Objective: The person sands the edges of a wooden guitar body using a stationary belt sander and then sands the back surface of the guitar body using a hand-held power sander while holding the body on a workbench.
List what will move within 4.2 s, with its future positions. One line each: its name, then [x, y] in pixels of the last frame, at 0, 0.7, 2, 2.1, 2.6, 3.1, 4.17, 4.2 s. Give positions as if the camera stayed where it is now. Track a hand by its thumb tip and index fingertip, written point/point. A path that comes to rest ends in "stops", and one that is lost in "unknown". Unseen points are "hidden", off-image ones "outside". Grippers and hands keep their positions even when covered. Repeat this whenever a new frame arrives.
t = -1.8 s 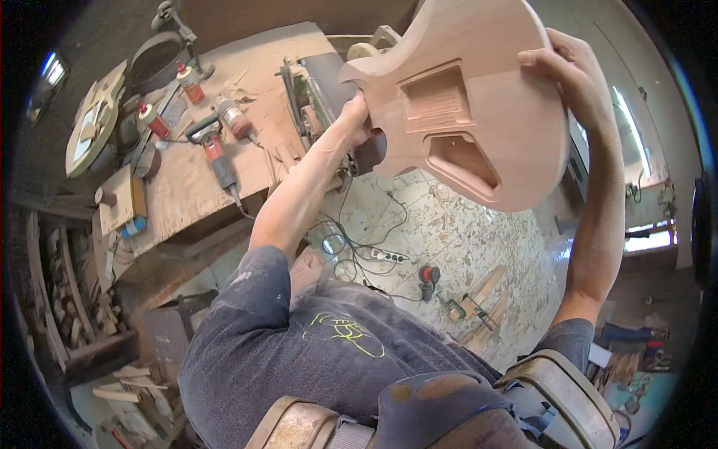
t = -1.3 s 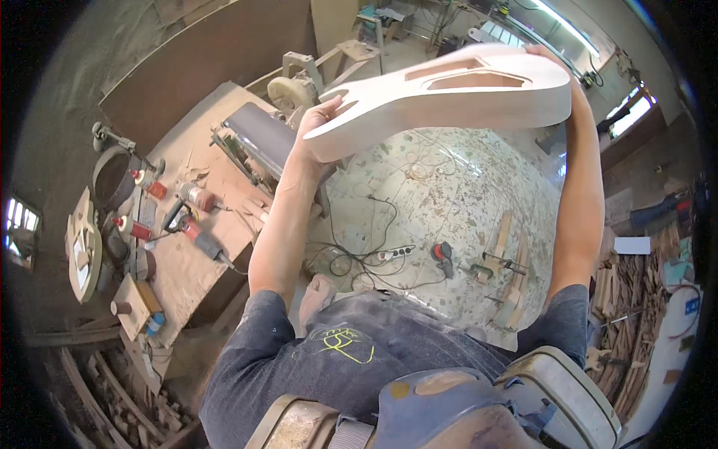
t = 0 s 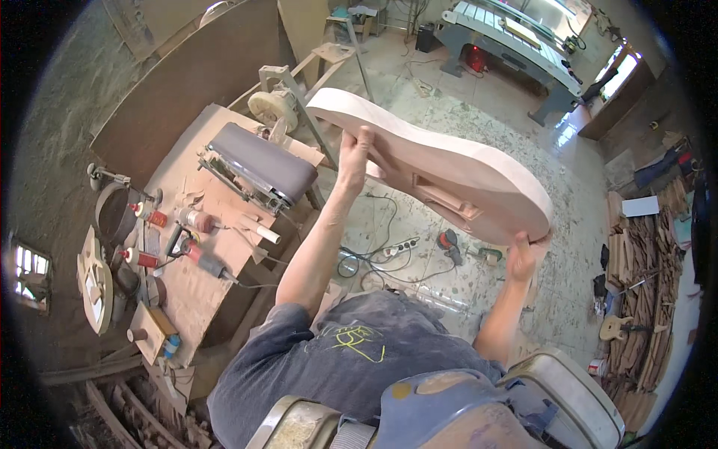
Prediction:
unfinished wooden guitar body: [438, 174] [394, 165] [342, 179] [342, 176] [363, 180] [374, 159] [318, 87] [325, 94]
left hand: [362, 126]/[369, 123] [284, 114]/[322, 58] [237, 128]/[275, 122] [236, 125]/[273, 119] [271, 154]/[285, 156] [269, 154]/[293, 161] [244, 144]/[292, 148] [246, 145]/[292, 149]
right hand: [520, 234]/[538, 213] [475, 232]/[455, 212] [400, 244]/[420, 214] [398, 243]/[418, 213] [422, 246]/[440, 217] [447, 189]/[461, 147] [252, 4]/outside [270, 7]/outside

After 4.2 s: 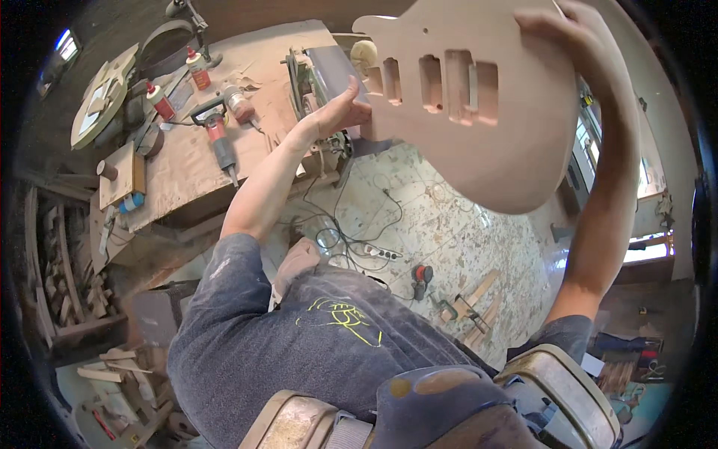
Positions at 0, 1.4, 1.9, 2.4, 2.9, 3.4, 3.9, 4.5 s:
unfinished wooden guitar body: [471, 99] [416, 181] [462, 175] [479, 98] [459, 54] [535, 152] [480, 253] [400, 245]
left hand: [358, 76]/[383, 111] [371, 100]/[359, 113] [371, 104]/[367, 122] [357, 87]/[376, 111] [368, 88]/[384, 113] [433, 184]/[428, 174] [390, 208]/[386, 225] [350, 183]/[363, 186]
right hand: [529, 21]/[532, 21] [425, 268]/[451, 263] [516, 241]/[543, 218] outside outside [599, 134]/[593, 124] [530, 284]/[547, 259] [428, 298]/[456, 280]

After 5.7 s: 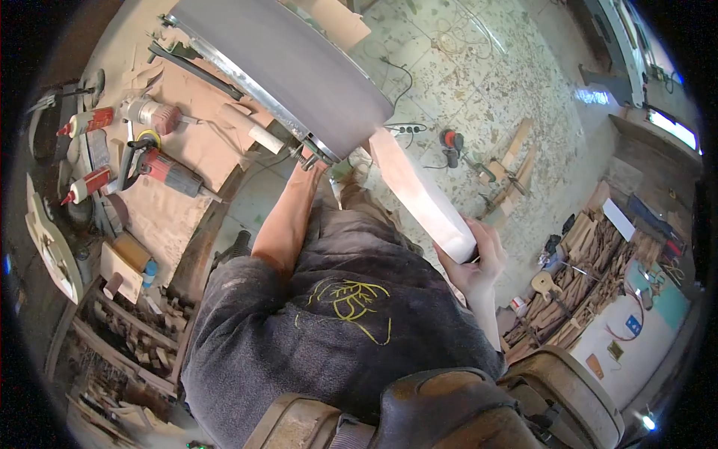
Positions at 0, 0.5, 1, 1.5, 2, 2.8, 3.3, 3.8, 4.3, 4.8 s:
unfinished wooden guitar body: [413, 189] [397, 175] [435, 214] [418, 196] [410, 178] [415, 184] [401, 170] [401, 212] [372, 249] [318, 327]
left hand: [339, 110]/[348, 103] [331, 118]/[338, 111] [349, 139]/[355, 121] [323, 116]/[333, 108] [326, 104]/[339, 96] [327, 108]/[344, 99] [325, 105]/[338, 100] [338, 156]/[350, 150] [264, 271]/[281, 235] [254, 408]/[274, 401]
right hand: [440, 242]/[468, 220] [423, 220]/[444, 199] [478, 291]/[504, 279] [447, 258]/[474, 238] [434, 231]/[459, 213] [443, 243]/[469, 224] [417, 211]/[440, 193] [452, 261]/[463, 244] [446, 252]/[450, 240] [391, 270]/[394, 245]

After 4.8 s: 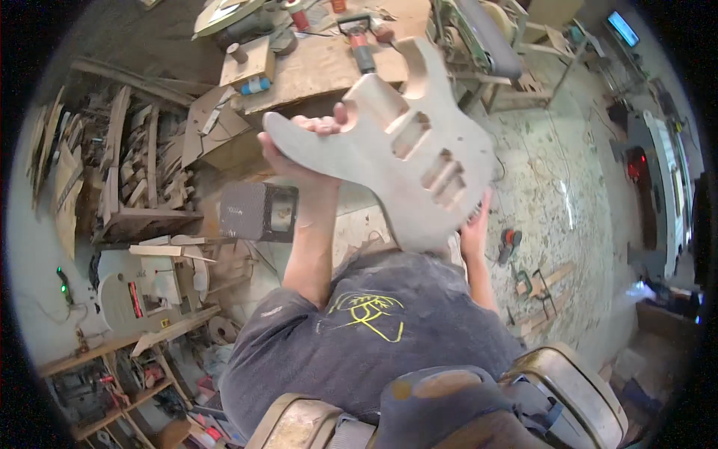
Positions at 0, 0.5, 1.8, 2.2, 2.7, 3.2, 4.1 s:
unfinished wooden guitar body: [404, 152] [352, 185] [404, 231] [402, 210] [421, 205] [412, 206] [392, 223]
left hand: [253, 140]/[305, 133] [308, 199]/[315, 186] [401, 256]/[400, 239] [413, 227]/[412, 210] [435, 215]/[433, 200] [416, 218]/[420, 203] [403, 234]/[393, 236]
right hand: [461, 215]/[473, 195] [437, 191]/[413, 185] [509, 248]/[507, 250] [522, 244]/[522, 246] [497, 283]/[497, 289] [505, 263]/[502, 266] [497, 290]/[495, 295]

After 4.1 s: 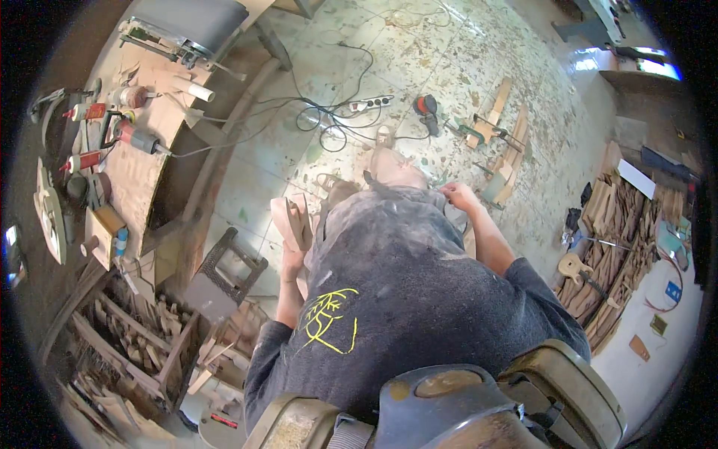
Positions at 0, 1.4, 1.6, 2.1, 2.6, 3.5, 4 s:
unfinished wooden guitar body: [294, 230] [298, 227] [296, 226] [296, 219] [283, 204] [311, 172] [298, 176]
left hand: [310, 230]/[305, 238] [313, 244]/[309, 236] [306, 239]/[299, 223] [301, 228]/[287, 211] [287, 230]/[280, 216] [263, 226]/[258, 197] [244, 227]/[245, 192]
right hand: [440, 190]/[443, 192] [463, 148]/[466, 150] [469, 170]/[473, 170] [462, 176]/[464, 180] [463, 145]/[463, 144] [354, 98]/[337, 105] [346, 100]/[335, 110]

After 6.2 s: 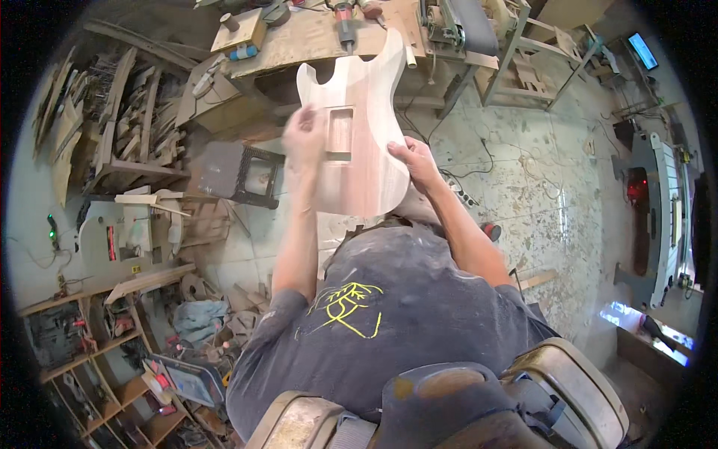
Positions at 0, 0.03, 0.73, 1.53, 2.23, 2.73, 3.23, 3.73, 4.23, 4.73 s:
unfinished wooden guitar body: [355, 135] [350, 133] [299, 79] [292, 78] [319, 67] [321, 70] [310, 53] [310, 53] [310, 53] [314, 65]
red hand-held power sander with yellow pad: [344, 20] [344, 20] [344, 20] [349, 29] [383, 111] [335, 152] [345, 100] [329, 90] [314, 112] [301, 108]
left hand: [328, 118]/[316, 114] [311, 118]/[296, 114] [267, 79]/[270, 95] [251, 67]/[259, 83] [315, 36]/[302, 52] [335, 41]/[322, 42] [313, 119]/[316, 131] [300, 129]/[319, 134] [288, 55]/[287, 56] [317, 54]/[317, 33]
right hand: [385, 147]/[382, 147] [383, 144]/[380, 144] [314, 74]/[330, 78] [335, 30]/[352, 27] [376, 118]/[383, 118] [333, 156]/[346, 160] [367, 107]/[360, 101] [349, 91]/[344, 88] [301, 121]/[322, 124] [294, 121]/[315, 115]

